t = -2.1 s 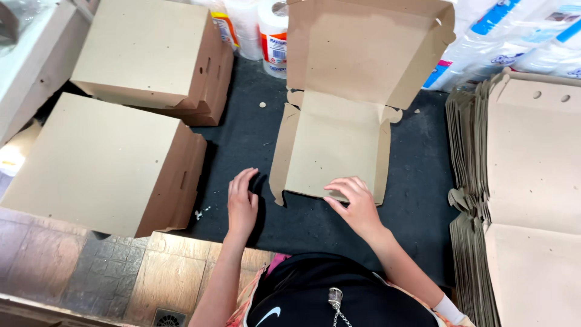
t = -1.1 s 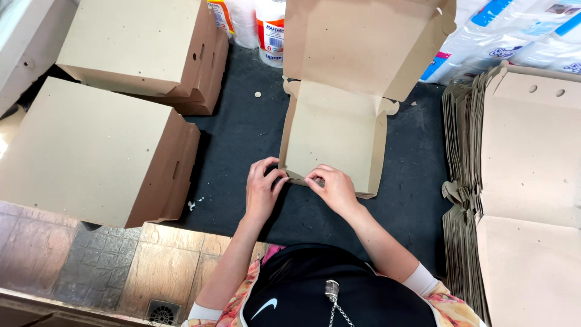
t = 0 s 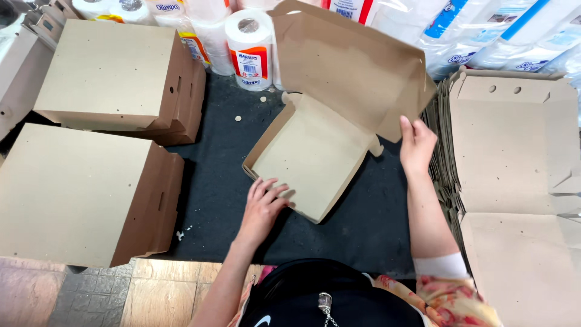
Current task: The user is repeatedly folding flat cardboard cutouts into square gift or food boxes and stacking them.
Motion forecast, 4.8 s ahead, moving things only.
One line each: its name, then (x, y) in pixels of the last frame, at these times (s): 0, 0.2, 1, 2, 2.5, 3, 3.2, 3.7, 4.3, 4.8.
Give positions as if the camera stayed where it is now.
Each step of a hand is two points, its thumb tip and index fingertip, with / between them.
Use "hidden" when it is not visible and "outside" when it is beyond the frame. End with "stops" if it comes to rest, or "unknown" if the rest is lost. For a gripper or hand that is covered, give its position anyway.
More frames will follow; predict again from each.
brown cardboard box: (338, 116) (352, 132) (366, 152) (357, 149) (353, 148) (352, 149) (352, 147) (351, 151) (291, 149) (293, 147)
left hand: (290, 206)/(289, 204) (273, 197)/(272, 194) (310, 207)/(313, 183) (310, 203)/(308, 177) (308, 203)/(308, 177) (308, 202)/(308, 177) (308, 203)/(308, 177) (298, 185)/(296, 185) (249, 187)/(245, 178) (314, 190)/(313, 175)
right hand: (403, 118)/(408, 137) (427, 163)/(423, 176) (409, 207)/(430, 195) (343, 193)/(345, 207) (332, 184)/(335, 201) (328, 182)/(334, 193) (331, 186)/(336, 201) (332, 199)/(335, 205) (379, 216)/(406, 195) (397, 206)/(402, 204)

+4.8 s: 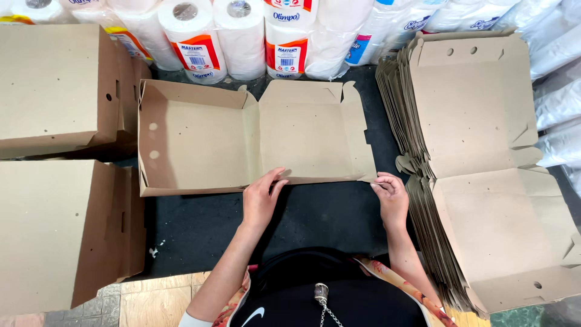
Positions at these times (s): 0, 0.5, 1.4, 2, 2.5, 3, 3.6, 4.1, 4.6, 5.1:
brown cardboard box: (259, 141) (258, 140) (257, 140) (257, 140) (257, 140) (258, 142) (279, 136) (296, 134) (279, 106) (264, 136)
left hand: (287, 182)/(284, 168) (287, 180)/(285, 175) (285, 182)/(288, 179) (286, 182)/(288, 179) (286, 182)/(287, 180) (284, 185)/(286, 184) (274, 75)/(268, 53) (293, 30)/(281, 44) (191, 83)/(192, 74) (195, 180)/(191, 176)
right hand: (373, 184)/(378, 181) (358, 179)/(365, 178) (357, 178)/(363, 179) (351, 181)/(352, 180) (350, 182)/(354, 178) (374, 165)/(367, 159) (387, 166)/(394, 140) (437, 169)/(434, 134) (329, 197)/(324, 189) (315, 194)/(310, 188)

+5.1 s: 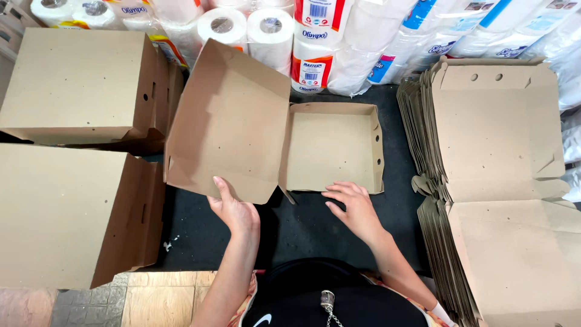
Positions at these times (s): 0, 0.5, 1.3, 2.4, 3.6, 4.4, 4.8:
brown cardboard box: (283, 144) (283, 147) (283, 147) (291, 143) (329, 148) stops
left hand: (214, 180)/(211, 176) (211, 188)/(196, 177) (284, 190)/(281, 188) (293, 190)/(289, 184) (221, 208)/(225, 207) (231, 200)/(225, 201) (241, 197)/(238, 199)
right hand: (327, 205)/(323, 198) (334, 196)/(326, 195) (341, 190)/(330, 191) (348, 186)/(338, 188) (296, 199)/(296, 196) (297, 193)/(296, 191) (296, 193)/(295, 192)

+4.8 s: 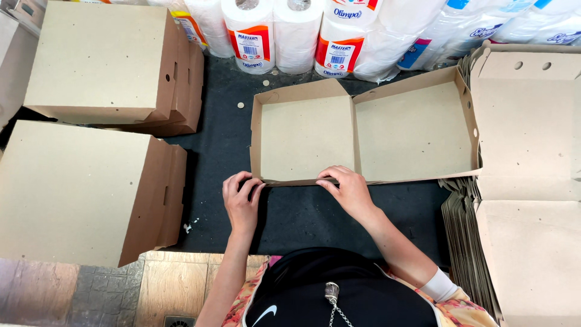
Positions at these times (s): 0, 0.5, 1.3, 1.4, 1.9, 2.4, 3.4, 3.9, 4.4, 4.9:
brown cardboard box: (354, 133) (355, 133) (322, 127) (330, 121) (341, 139) (332, 139) (328, 140) (255, 121) (90, 132) (88, 51)
left hand: (263, 183)/(259, 184) (256, 182)/(239, 172) (261, 92)/(218, 55) (290, 96)/(261, 46) (282, 162)/(278, 127) (288, 191)/(268, 155) (278, 176)/(275, 161) (245, 216)/(218, 187) (193, 250)/(143, 228) outside/(175, 321)
right hand: (319, 182)/(318, 180) (320, 181)/(318, 181) (422, 166)/(436, 151) (412, 172)/(426, 157) (396, 179)/(384, 172) (395, 177)/(386, 165) (374, 179)/(374, 174) (348, 129)/(346, 129) (213, 59)/(218, 67) outside

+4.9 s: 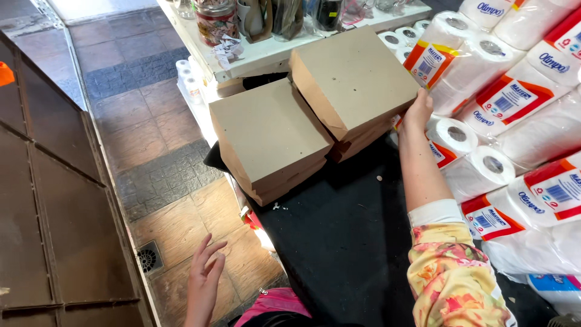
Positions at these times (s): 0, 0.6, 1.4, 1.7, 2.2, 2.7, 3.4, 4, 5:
brown cardboard box: (354, 82) (358, 91) (340, 79) stops
left hand: (222, 255)/(227, 245) (225, 259)/(225, 248) (301, 249)/(310, 241) (397, 274)/(407, 278) outside outside outside outside (408, 308)/(420, 304)
right hand: (421, 89)/(418, 89) (359, 135)/(380, 123) (378, 265)/(401, 247) outside outside outside outside outside outside

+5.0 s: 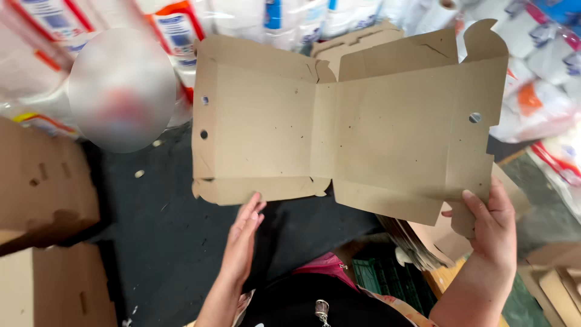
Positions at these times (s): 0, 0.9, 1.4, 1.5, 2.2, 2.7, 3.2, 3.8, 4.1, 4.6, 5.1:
brown cardboard box cutout: (334, 132) (233, 117) (233, 127) stops
left hand: (254, 213)/(258, 195) (187, 221)/(185, 216) (271, 214)/(271, 216) (274, 215)/(275, 210) (263, 221)/(261, 214) (264, 223)/(262, 215) (228, 240)/(231, 230) (215, 236)/(204, 229) (223, 228)/(211, 220) (209, 230)/(203, 231) (224, 222)/(223, 223)
right hand: (466, 193)/(475, 166) (280, 26)/(263, 14) (290, 73)/(295, 41) (312, 104)/(318, 84) (315, 190)/(317, 187) (294, 194)/(296, 193) (258, 213)/(254, 203) (256, 215)/(258, 214) stops

